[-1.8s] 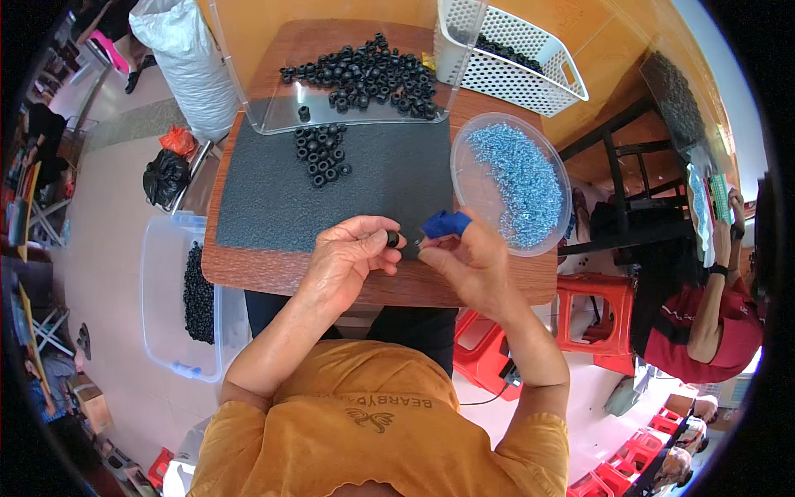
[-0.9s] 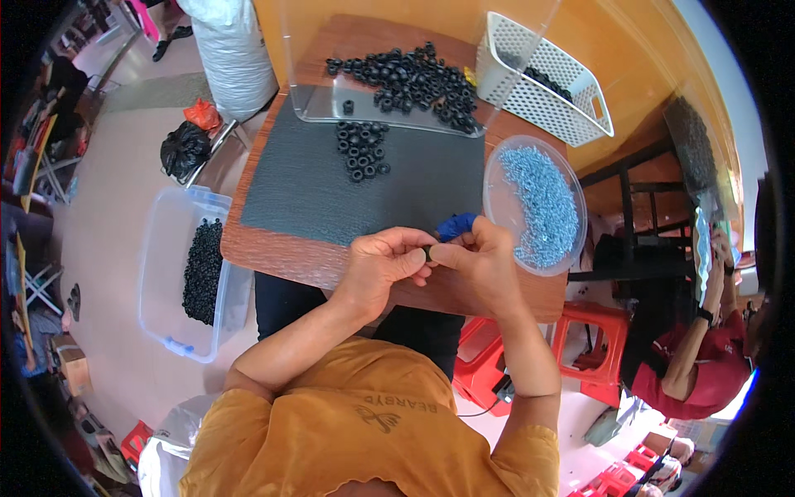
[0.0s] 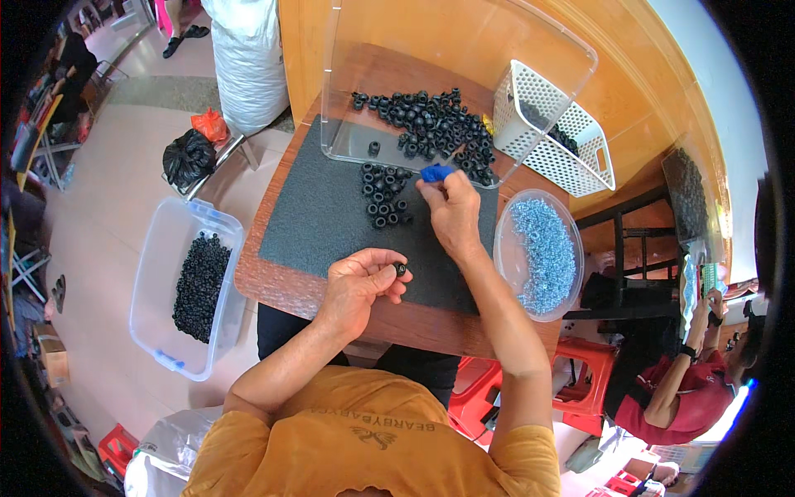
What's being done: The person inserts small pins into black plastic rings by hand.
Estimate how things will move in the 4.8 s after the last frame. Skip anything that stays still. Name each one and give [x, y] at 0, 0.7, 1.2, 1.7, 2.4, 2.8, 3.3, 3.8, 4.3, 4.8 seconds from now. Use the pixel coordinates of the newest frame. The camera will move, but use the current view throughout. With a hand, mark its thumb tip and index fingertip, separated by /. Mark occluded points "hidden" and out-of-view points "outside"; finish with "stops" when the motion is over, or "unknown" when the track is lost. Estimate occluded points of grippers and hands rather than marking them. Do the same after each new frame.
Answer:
black plastic ring: [400, 268] [399, 268] [401, 268] [402, 265] [403, 262] [401, 267] [408, 274] [419, 288] stops
small metal pin: [404, 267] [404, 267] [405, 266] hidden hidden [409, 271] [417, 277] hidden hidden hidden
black plastic ring: hidden hidden hidden hidden [414, 268] [416, 277] [424, 281] [429, 284] [427, 289] [426, 291]
right hand: [429, 188]/[428, 175] [421, 183]/[420, 168] [417, 176]/[419, 170] [437, 209]/[443, 203] [416, 277]/[424, 269] [428, 281]/[437, 272] [432, 285]/[442, 275] [438, 288]/[444, 277] [436, 290]/[441, 279] [434, 291]/[438, 283]

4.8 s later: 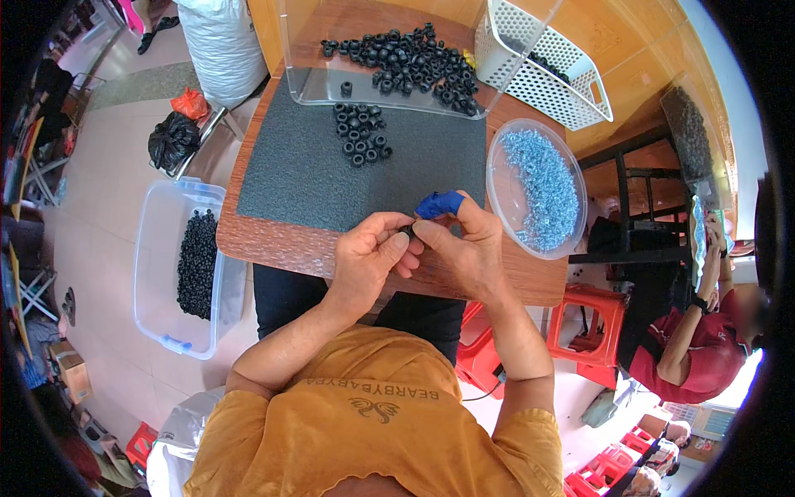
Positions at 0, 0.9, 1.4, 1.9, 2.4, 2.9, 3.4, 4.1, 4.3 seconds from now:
black plastic ring: [405, 232] [408, 235] [410, 237] [414, 239] [411, 243] stops
black plastic ring: [412, 229] [413, 227] [414, 226] [419, 240] stops
left hand: [404, 235]/[414, 222] [408, 231]/[414, 229] [407, 222]/[412, 228] [407, 226]/[414, 234] [407, 236]/[417, 252] [408, 233]/[415, 249] [411, 244]/[420, 251] [408, 238]/[418, 238] [412, 241]/[419, 242]
right hand: [422, 227]/[425, 219] [424, 237]/[434, 230] [407, 254]/[426, 226] [411, 254]/[426, 233] [416, 259]/[429, 246] [411, 254]/[428, 237] [419, 256]/[433, 237] [417, 252]/[432, 234] [416, 259]/[435, 248]

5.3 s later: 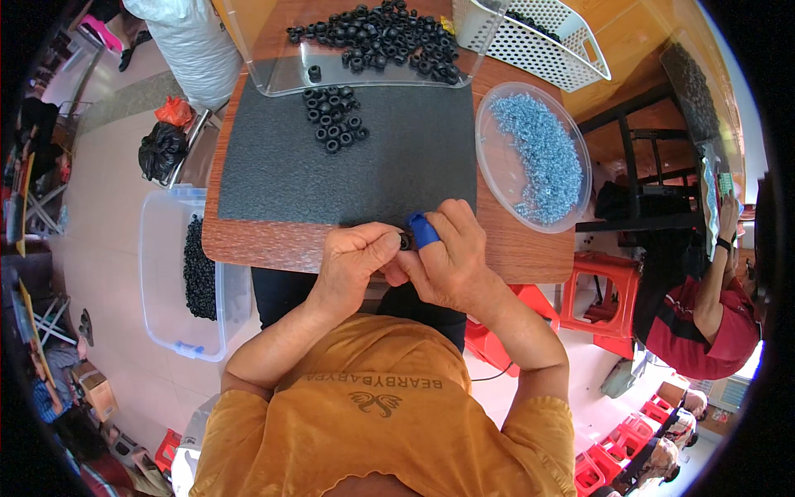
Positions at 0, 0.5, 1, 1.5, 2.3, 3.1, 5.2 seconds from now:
left hand: [396, 233]/[409, 243] [404, 228]/[415, 244] [372, 194]/[382, 189] [343, 198]/[353, 191] [442, 443]/[479, 421] outside/[567, 492] unknown
right hand: [409, 252]/[423, 239] [421, 266]/[430, 255] [531, 46]/[550, 53] [539, 66]/[545, 66] [634, 397]/[689, 236] unknown

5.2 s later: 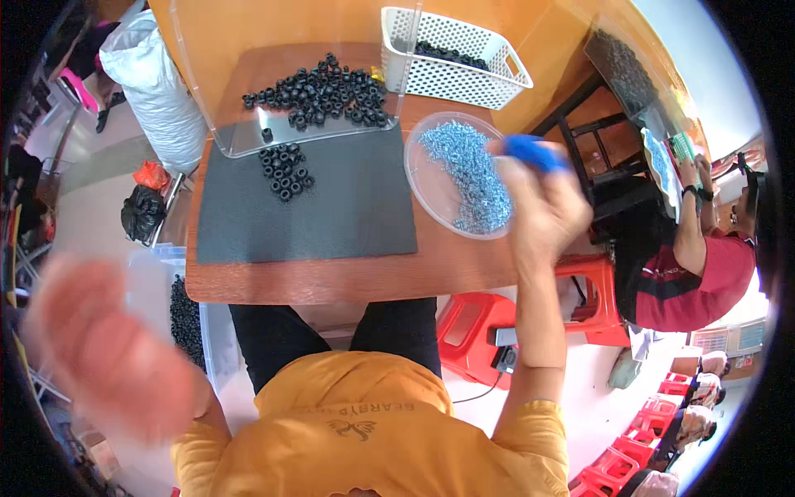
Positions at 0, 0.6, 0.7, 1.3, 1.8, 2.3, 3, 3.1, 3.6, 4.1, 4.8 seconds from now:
black plastic ring: hidden hidden hidden hidden [294, 219] [325, 236] [336, 238] [339, 236] [328, 233] stops
left hand: [137, 373]/[64, 341] [302, 202]/[301, 187] [304, 201]/[304, 187] [290, 205]/[292, 189] [297, 228]/[296, 209] [323, 241]/[321, 223] [335, 242]/[335, 225] [334, 239]/[335, 223] [317, 233]/[323, 221] [317, 237]/[325, 225] [320, 238]/[326, 227]
right hand: [557, 182]/[563, 160] [437, 176]/[443, 172] [437, 176]/[444, 173] [429, 177]/[436, 171] [427, 196]/[434, 183] [350, 247]/[353, 232] [343, 230]/[349, 234] [345, 225]/[350, 230] [343, 171]/[352, 165] [326, 155]/[331, 149] [327, 159]/[333, 151]

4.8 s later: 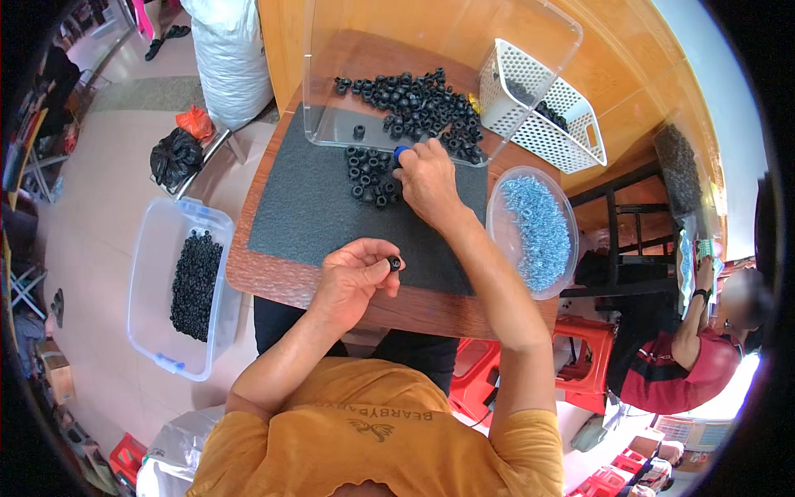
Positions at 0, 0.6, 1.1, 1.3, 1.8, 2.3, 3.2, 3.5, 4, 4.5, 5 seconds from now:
black plastic ring: [394, 263] [396, 262] [398, 253] [403, 254] [411, 257] [408, 257] [417, 275] [419, 282] stops
black plastic ring: hidden hidden [405, 257] [413, 258] hidden hidden [431, 275] [430, 280] [430, 285] stops
left hand: [386, 262]/[393, 250] [389, 262]/[396, 251] [392, 250]/[397, 239] [398, 252]/[403, 240] [404, 252]/[413, 247] [407, 259]/[407, 246] [418, 280]/[418, 261] [419, 287]/[424, 273] [422, 290]/[428, 278] stops
right hand: [398, 173]/[409, 168] [425, 201]/[432, 199] [408, 270]/[415, 262] [414, 269]/[426, 259] [419, 265]/[432, 252] [412, 275]/[430, 268] [436, 282]/[438, 272] [437, 286]/[437, 275] [434, 290]/[438, 278] [434, 292]/[437, 282] [440, 289]/[442, 281]

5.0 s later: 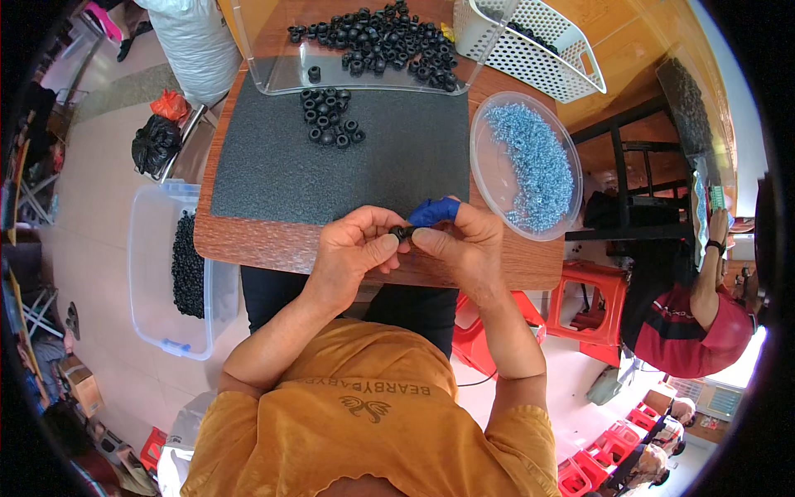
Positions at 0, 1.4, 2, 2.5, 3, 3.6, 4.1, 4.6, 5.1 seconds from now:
black plastic ring: [397, 232] [404, 235] [406, 233] [409, 238] [407, 241] [408, 244] [418, 233] [410, 237] [409, 243]
left hand: [396, 236]/[402, 223] [399, 234]/[405, 226] [399, 228]/[402, 226] [400, 220]/[408, 227] [401, 234]/[410, 249] [406, 234]/[411, 253] [415, 229]/[421, 246] [413, 237]/[419, 236] [408, 247]/[413, 244]
right hand: [417, 234]/[418, 223] [418, 238]/[417, 223] [406, 253]/[428, 217] [402, 250]/[422, 242] [410, 255]/[428, 255] [410, 259]/[430, 261] [418, 246]/[431, 236] [413, 249]/[425, 222] [427, 271]/[434, 265]

